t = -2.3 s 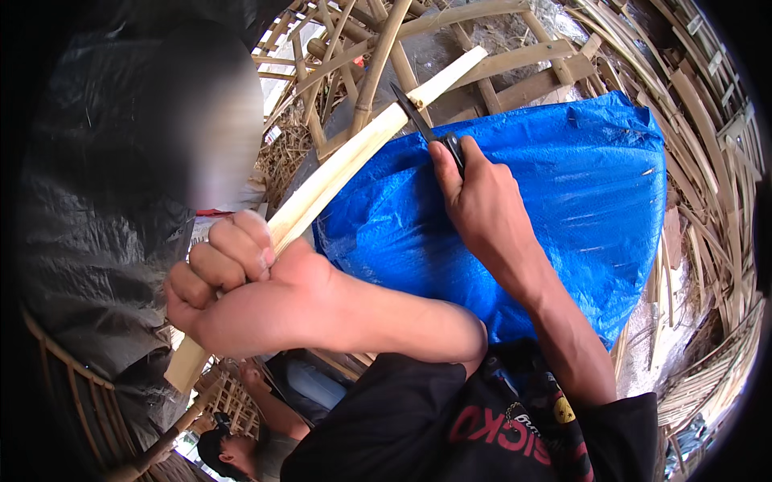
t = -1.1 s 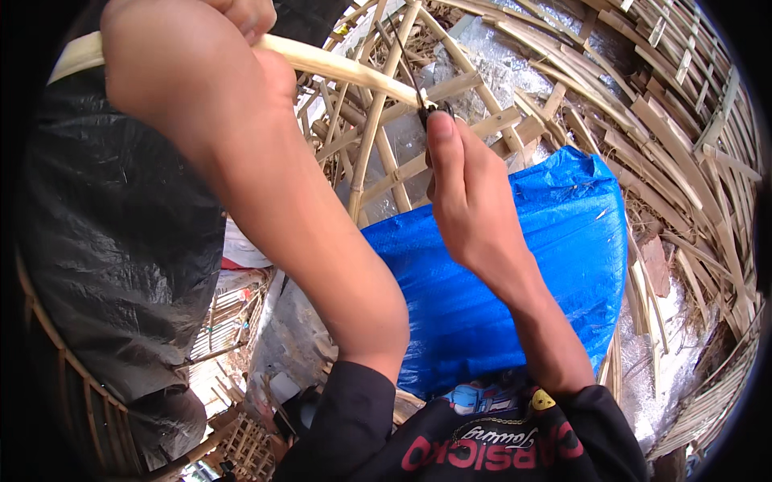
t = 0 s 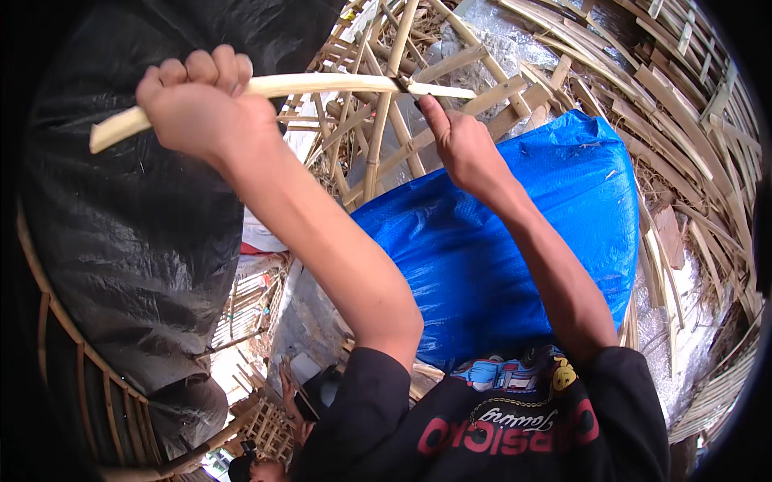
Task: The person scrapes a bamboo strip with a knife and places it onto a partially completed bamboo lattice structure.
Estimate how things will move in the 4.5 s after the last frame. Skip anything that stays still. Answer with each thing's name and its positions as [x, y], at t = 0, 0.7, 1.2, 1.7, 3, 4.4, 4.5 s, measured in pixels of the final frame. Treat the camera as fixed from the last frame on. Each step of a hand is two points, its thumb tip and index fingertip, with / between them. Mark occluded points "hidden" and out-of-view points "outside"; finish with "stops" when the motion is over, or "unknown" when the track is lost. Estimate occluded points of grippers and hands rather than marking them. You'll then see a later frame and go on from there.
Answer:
pale bamboo strip: [289, 84] [293, 87] [296, 87] [286, 87] [312, 71] [306, 100] [305, 100]
black folding knife: [416, 96] [458, 89] [431, 115] [434, 71] [443, 98] [421, 110] [434, 112]
left hand: [165, 66]/[177, 101] [168, 72]/[176, 108] [163, 73]/[171, 110] [167, 69]/[171, 105] [157, 38]/[175, 84] [145, 92]/[169, 137] [147, 88]/[169, 132]
right hand: [414, 105]/[432, 124] [459, 103]/[463, 131] [430, 122]/[457, 142] [435, 79]/[458, 116] [439, 109]/[451, 127] [423, 125]/[438, 131] [435, 120]/[451, 137]

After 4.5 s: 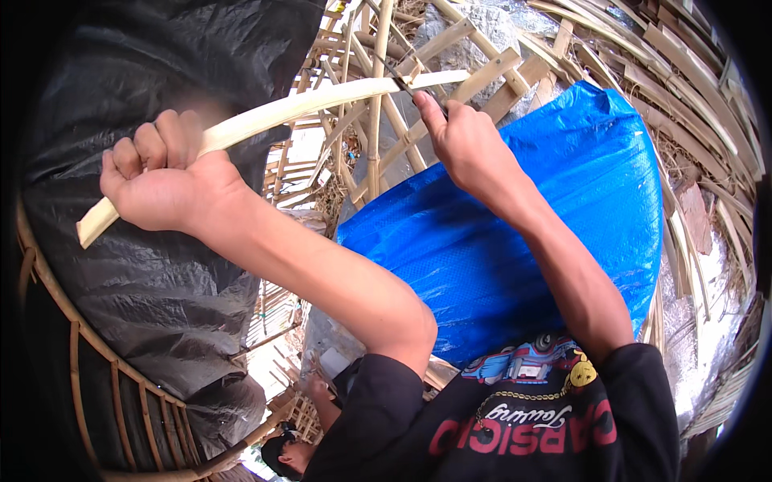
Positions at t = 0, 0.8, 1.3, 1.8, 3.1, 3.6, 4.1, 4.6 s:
pale bamboo strip: [268, 116] [263, 90] [256, 55] [263, 12] [274, 45] [278, 82] [284, 96] [288, 115]
black folding knife: [420, 96] [435, 84] [456, 86] [454, 80] [442, 81] [414, 80] [431, 94] [436, 101]
left hand: [114, 148]/[142, 183] [111, 101]/[127, 139] [113, 55]/[124, 88] unknown
right hand: [419, 106]/[444, 120] [443, 113]/[460, 104] [452, 87]/[472, 128] [454, 84]/[471, 135] [447, 96]/[455, 137] [430, 97]/[434, 143] [439, 102]/[444, 148] [443, 112]/[456, 154]

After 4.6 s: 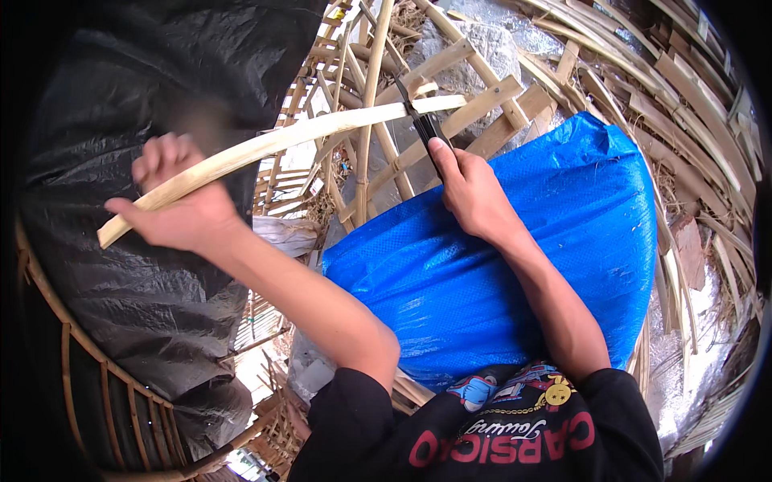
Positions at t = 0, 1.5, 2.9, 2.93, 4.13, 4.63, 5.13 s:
pale bamboo strip: [271, 142] [264, 211] [252, 211] [254, 207] [264, 216] [260, 225] [274, 205]
black folding knife: [428, 130] [422, 121] [518, 75] [506, 75] [400, 151] [403, 144] [383, 165]
left hand: [107, 211]/[142, 175] [194, 206]/[249, 227] [180, 254]/[218, 266] [182, 249]/[221, 261] [200, 224]/[252, 245] [199, 224]/[255, 241] [211, 201]/[256, 221]
right hand: [435, 144]/[446, 186] [437, 140]/[459, 167] [525, 87]/[516, 129] [517, 90]/[509, 134] [412, 180]/[440, 190] [418, 175]/[444, 193] [402, 254]/[416, 149]

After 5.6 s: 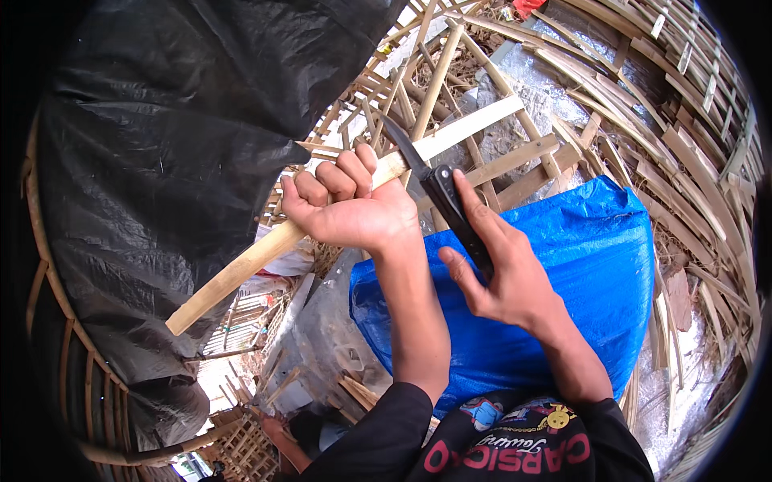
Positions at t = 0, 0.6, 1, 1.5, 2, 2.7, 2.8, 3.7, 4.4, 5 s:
pale bamboo strip: [338, 200] [341, 208] [346, 208] [338, 207] [341, 212] [340, 210] [340, 213] [362, 186] [349, 186] [363, 195]
black folding knife: [439, 188] [470, 159] [474, 167] [482, 152] [464, 167] [472, 160] [470, 159] [487, 151] [497, 145] [495, 145]
left hand: [286, 178]/[325, 208] [292, 179]/[337, 214] [293, 177]/[338, 215] [277, 180]/[322, 216] [260, 192]/[315, 230] [264, 192]/[308, 230] [261, 197]/[306, 235] [255, 195]/[300, 232] [249, 201]/[294, 230] [267, 192]/[308, 233]
right hand: [465, 256]/[468, 169] [483, 208]/[486, 157] [487, 203]/[492, 154] [497, 188]/[499, 153] [497, 194]/[500, 157] [491, 202]/[492, 161] [492, 203]/[492, 164] [507, 191]/[508, 151] [518, 188]/[519, 146] [515, 180]/[518, 144]

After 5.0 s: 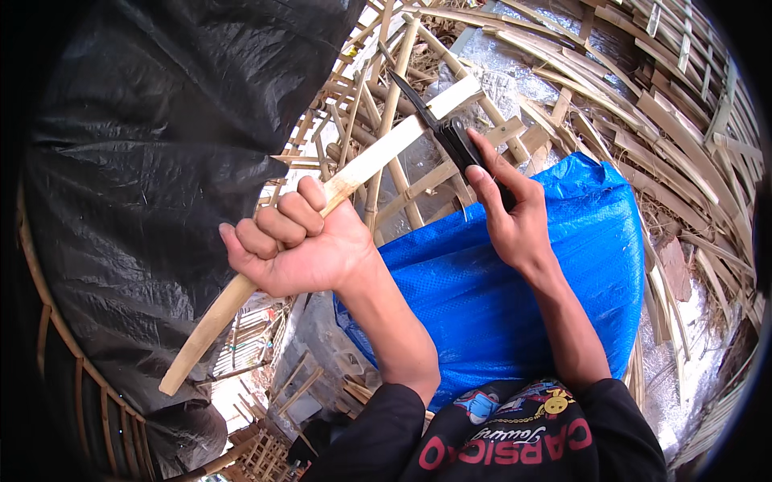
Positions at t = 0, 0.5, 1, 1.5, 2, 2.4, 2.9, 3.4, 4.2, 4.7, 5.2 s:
pale bamboo strip: [316, 211] [320, 205] [320, 204] [314, 219] [310, 210] [314, 197] [310, 202] [285, 214] [346, 169] [360, 153] [385, 147]
black folding knife: [450, 139] [452, 139] [452, 134] [459, 139] [445, 149] [475, 124] [481, 125] [526, 107] [612, 126] [615, 122] [609, 119]
left hand: [226, 222]/[271, 254] [225, 220]/[275, 246] [220, 226]/[270, 252] [222, 220]/[272, 251] [210, 230]/[258, 260] [208, 222]/[250, 253] [208, 219]/[251, 249] [188, 250]/[226, 271] [251, 178]/[290, 123] [279, 152]/[312, 104] [312, 123]/[324, 99]
right hand: [474, 172]/[474, 134] [468, 180]/[468, 138] [476, 168]/[479, 132] [476, 170]/[479, 133] [469, 180]/[469, 143] [488, 159]/[492, 132] [495, 156]/[500, 127] [538, 130]/[539, 115] [625, 126]/[613, 124] [638, 115]/[609, 116] [639, 114]/[603, 115]

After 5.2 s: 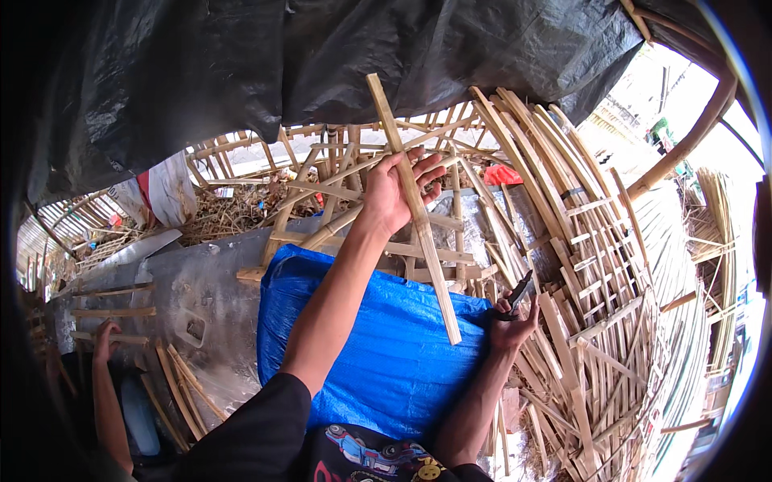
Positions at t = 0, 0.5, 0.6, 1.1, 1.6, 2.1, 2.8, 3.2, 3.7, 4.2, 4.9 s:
pale bamboo strip: [417, 207] [421, 204] [421, 204] [450, 255] [446, 274] [443, 271] [457, 280] [460, 280] [472, 282] [455, 295] [448, 292]
black folding knife: [519, 293] [517, 295] [517, 295] [534, 291] [509, 280] [506, 283] [522, 282] [506, 278] [519, 275] [526, 283] [504, 274]
left hand: [401, 154]/[422, 152] [407, 154]/[436, 155] [411, 154]/[442, 158] [472, 223]/[476, 221] [475, 260]/[481, 244] [470, 261]/[478, 242] [481, 277]/[489, 261] [481, 279]/[489, 264] [490, 281]/[498, 270] [476, 294]/[485, 284] [470, 281]/[477, 274]
right hand: [539, 299]/[516, 289] [538, 299]/[519, 289] [538, 299]/[518, 289] [540, 300]/[525, 293] [512, 301]/[523, 285] [509, 303]/[518, 292] [524, 302]/[535, 291] [509, 302]/[520, 287] [517, 299]/[529, 286] [524, 303]/[536, 292] [503, 290]/[513, 282]

